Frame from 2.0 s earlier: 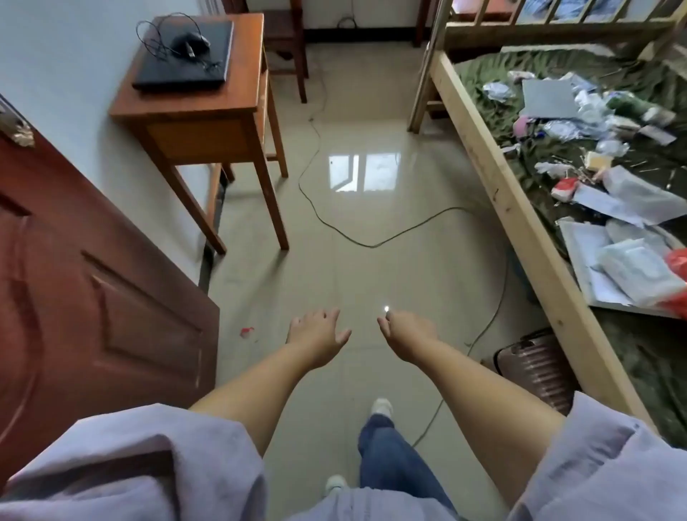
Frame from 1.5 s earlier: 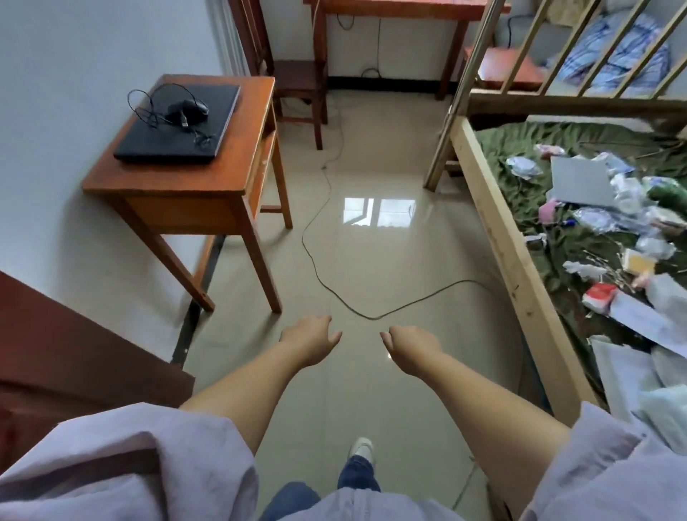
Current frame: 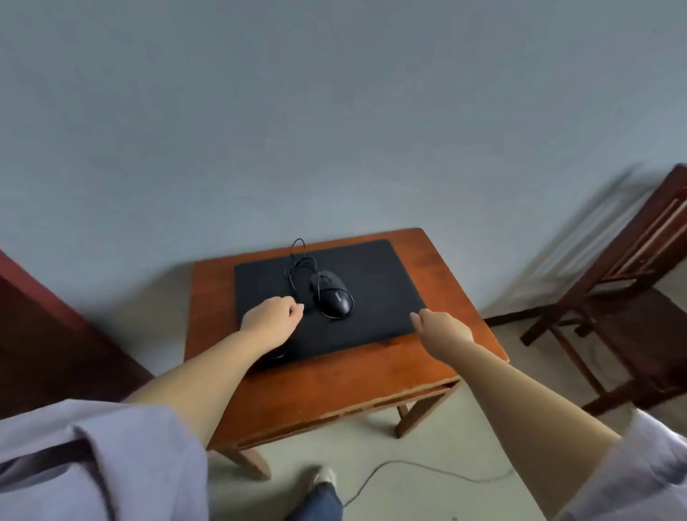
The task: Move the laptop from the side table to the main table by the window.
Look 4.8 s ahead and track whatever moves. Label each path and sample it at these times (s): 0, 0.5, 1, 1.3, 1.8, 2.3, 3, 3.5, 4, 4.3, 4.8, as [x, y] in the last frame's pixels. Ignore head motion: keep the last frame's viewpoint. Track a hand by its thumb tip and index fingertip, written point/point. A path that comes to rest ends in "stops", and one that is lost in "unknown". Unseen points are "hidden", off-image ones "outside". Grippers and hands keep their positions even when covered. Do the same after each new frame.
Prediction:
black laptop: [327, 301] [327, 301] [327, 305] [332, 296] [454, 321] outside outside outside outside outside outside
left hand: [298, 302]/[288, 322] [250, 288]/[237, 286] [237, 288]/[233, 317] [240, 270]/[235, 297] [383, 250]/[367, 270] [616, 366]/[576, 374] outside outside outside outside outside
right hand: [424, 322]/[420, 319] [395, 269]/[404, 270] [398, 264]/[408, 284] [410, 257]/[410, 283] [569, 333]/[551, 357] outside outside outside outside outside outside

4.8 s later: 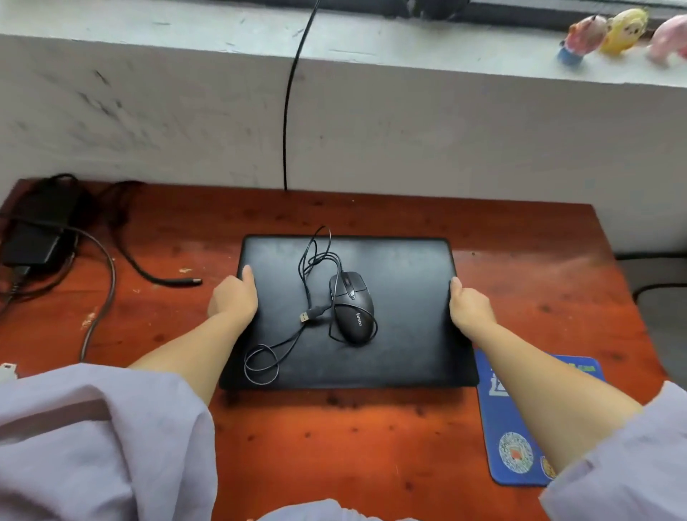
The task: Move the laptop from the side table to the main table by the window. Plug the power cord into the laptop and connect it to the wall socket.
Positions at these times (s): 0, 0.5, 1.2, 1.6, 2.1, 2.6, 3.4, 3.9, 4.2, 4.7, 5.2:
black laptop: [348, 309] [347, 309] [351, 310] [351, 310] [345, 308] [333, 300] [308, 297] [296, 301] stops
black power adapter with cord: [45, 226] [45, 226] [45, 226] [49, 227] [46, 227] [36, 223] [40, 224] [46, 226] [42, 225] [14, 234] [8, 239]
left hand: [244, 267]/[232, 291] [238, 273]/[226, 286] [195, 288]/[203, 272] [194, 274]/[196, 265] [222, 256]/[224, 251] [221, 237]/[229, 234] [235, 241]/[235, 241] [238, 254]/[236, 250] [220, 260]/[224, 243] outside outside
right hand: [456, 280]/[458, 309] [458, 288]/[456, 285] [274, 235]/[273, 231] [239, 233]/[254, 236] [244, 220]/[264, 238] [252, 199]/[267, 225] [247, 206]/[257, 231] [249, 221]/[256, 237] [247, 234]/[246, 234] [54, 382]/[105, 384] outside

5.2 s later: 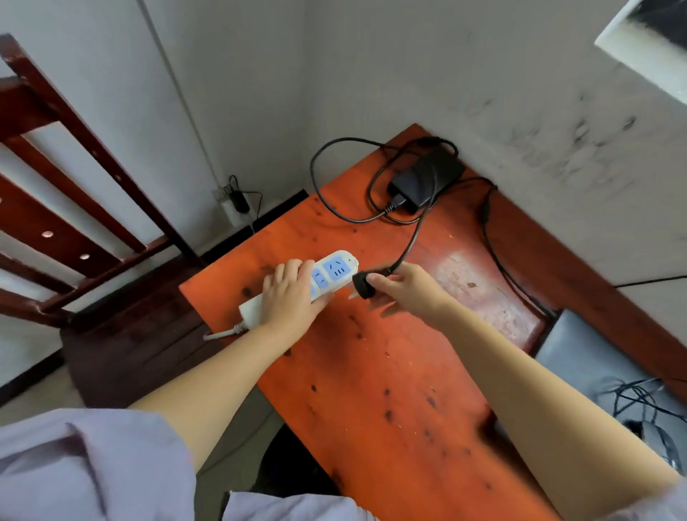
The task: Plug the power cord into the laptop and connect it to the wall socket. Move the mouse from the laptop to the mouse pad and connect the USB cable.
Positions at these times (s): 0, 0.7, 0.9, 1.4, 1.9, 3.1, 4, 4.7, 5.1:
black wired mouse: [655, 443] hidden hidden hidden hidden hidden [683, 481] outside outside
left hand: [331, 293]/[309, 264] [330, 291]/[309, 263] [329, 291]/[308, 263] [329, 290]/[309, 261] [328, 290]/[308, 261] [328, 290]/[308, 260] [603, 452]/[605, 423] [647, 470]/[637, 465] outside
right hand: [369, 278]/[364, 279] [345, 254]/[336, 245] [336, 255]/[333, 246] [340, 253]/[336, 244] [344, 255]/[338, 247] [343, 268]/[341, 252] outside outside outside

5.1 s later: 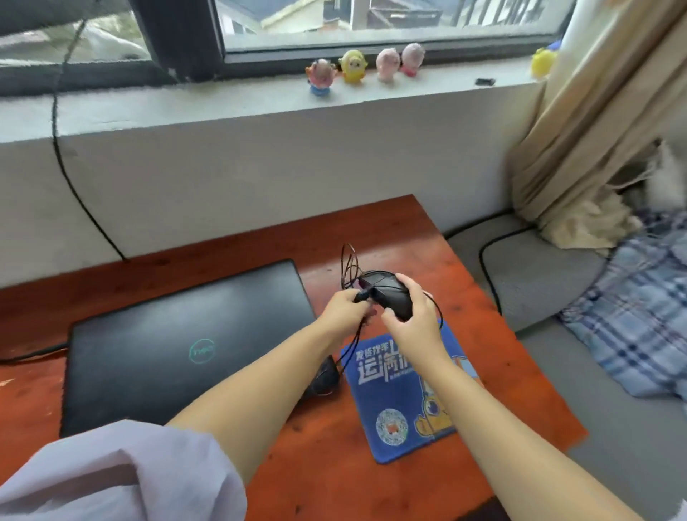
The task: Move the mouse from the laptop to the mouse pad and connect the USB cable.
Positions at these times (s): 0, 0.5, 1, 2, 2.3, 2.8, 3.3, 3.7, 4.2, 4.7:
black laptop: [195, 349] [195, 349] [195, 349] [195, 349] [195, 349] [195, 349] [195, 349] [195, 349] [222, 356] [221, 354]
black wired mouse: [386, 293] [371, 320] [371, 302] [431, 367] stops
left hand: [371, 305]/[380, 307] [375, 311]/[375, 303] [365, 289]/[373, 284] [393, 200]/[404, 208] [398, 225]/[402, 227] [359, 219]/[353, 201] [297, 262]/[282, 265] [297, 263]/[288, 275] [290, 237]/[280, 252] [284, 233]/[278, 249]
right hand: [387, 310]/[395, 274] [370, 362]/[379, 316] [419, 289]/[422, 288] [435, 371]/[450, 367] [432, 248]/[423, 245] [405, 213]/[395, 213] [381, 221]/[380, 229] [372, 217]/[364, 230] [313, 260]/[310, 268] [306, 253]/[299, 262]

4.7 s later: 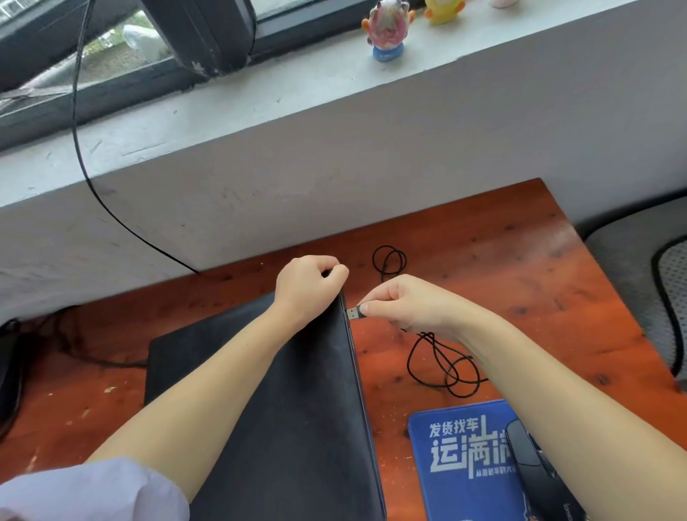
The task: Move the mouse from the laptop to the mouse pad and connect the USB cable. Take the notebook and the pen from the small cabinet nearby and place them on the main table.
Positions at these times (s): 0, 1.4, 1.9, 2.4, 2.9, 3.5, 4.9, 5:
black laptop: [263, 414] [266, 417] [268, 414] [267, 414] [265, 413] [297, 402] stops
left hand: [335, 268]/[329, 286] [346, 274]/[337, 293] [346, 274]/[336, 291] [346, 272]/[334, 292] [344, 272]/[334, 291] [355, 281]/[353, 295] outside outside
right hand: [359, 305]/[351, 315] [366, 321]/[373, 314] [367, 323]/[373, 317] [363, 322]/[369, 314] [359, 321]/[364, 314] [371, 313]/[369, 303] outside outside

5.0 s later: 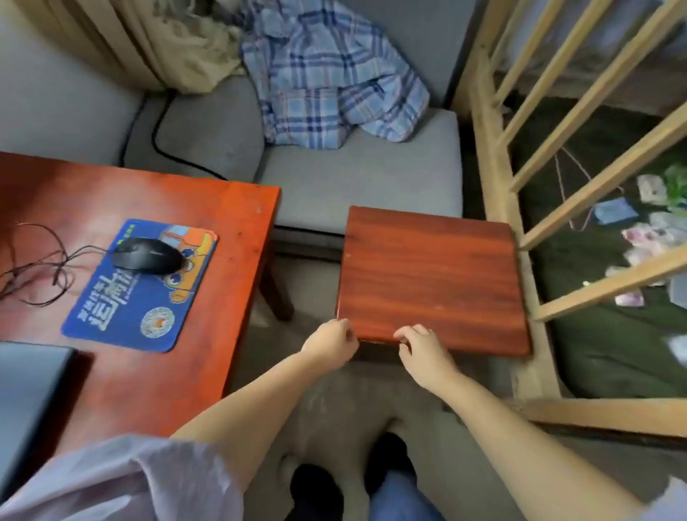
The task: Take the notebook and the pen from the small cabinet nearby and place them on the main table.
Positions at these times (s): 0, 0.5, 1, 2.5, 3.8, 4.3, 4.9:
wooden cabinet drawer: hidden hidden [426, 353] [413, 386] [420, 387] stops
gray ring-binder notebook: hidden hidden hidden [410, 371] [415, 372] [420, 380] [405, 410]
black and silver pen: hidden hidden hidden [409, 387] [438, 457] [443, 438] hidden
left hand: [349, 336]/[348, 337] [351, 357]/[341, 335] [351, 359]/[343, 341] [358, 400]/[354, 403] [386, 346]/[378, 344] [405, 367]/[397, 361] [371, 402]/[373, 406]
right hand: [403, 343]/[394, 336] [492, 373]/[502, 362] [496, 375]/[502, 362] [455, 409]/[450, 415] [431, 445]/[427, 436] [432, 433]/[426, 419] [448, 424]/[447, 413]

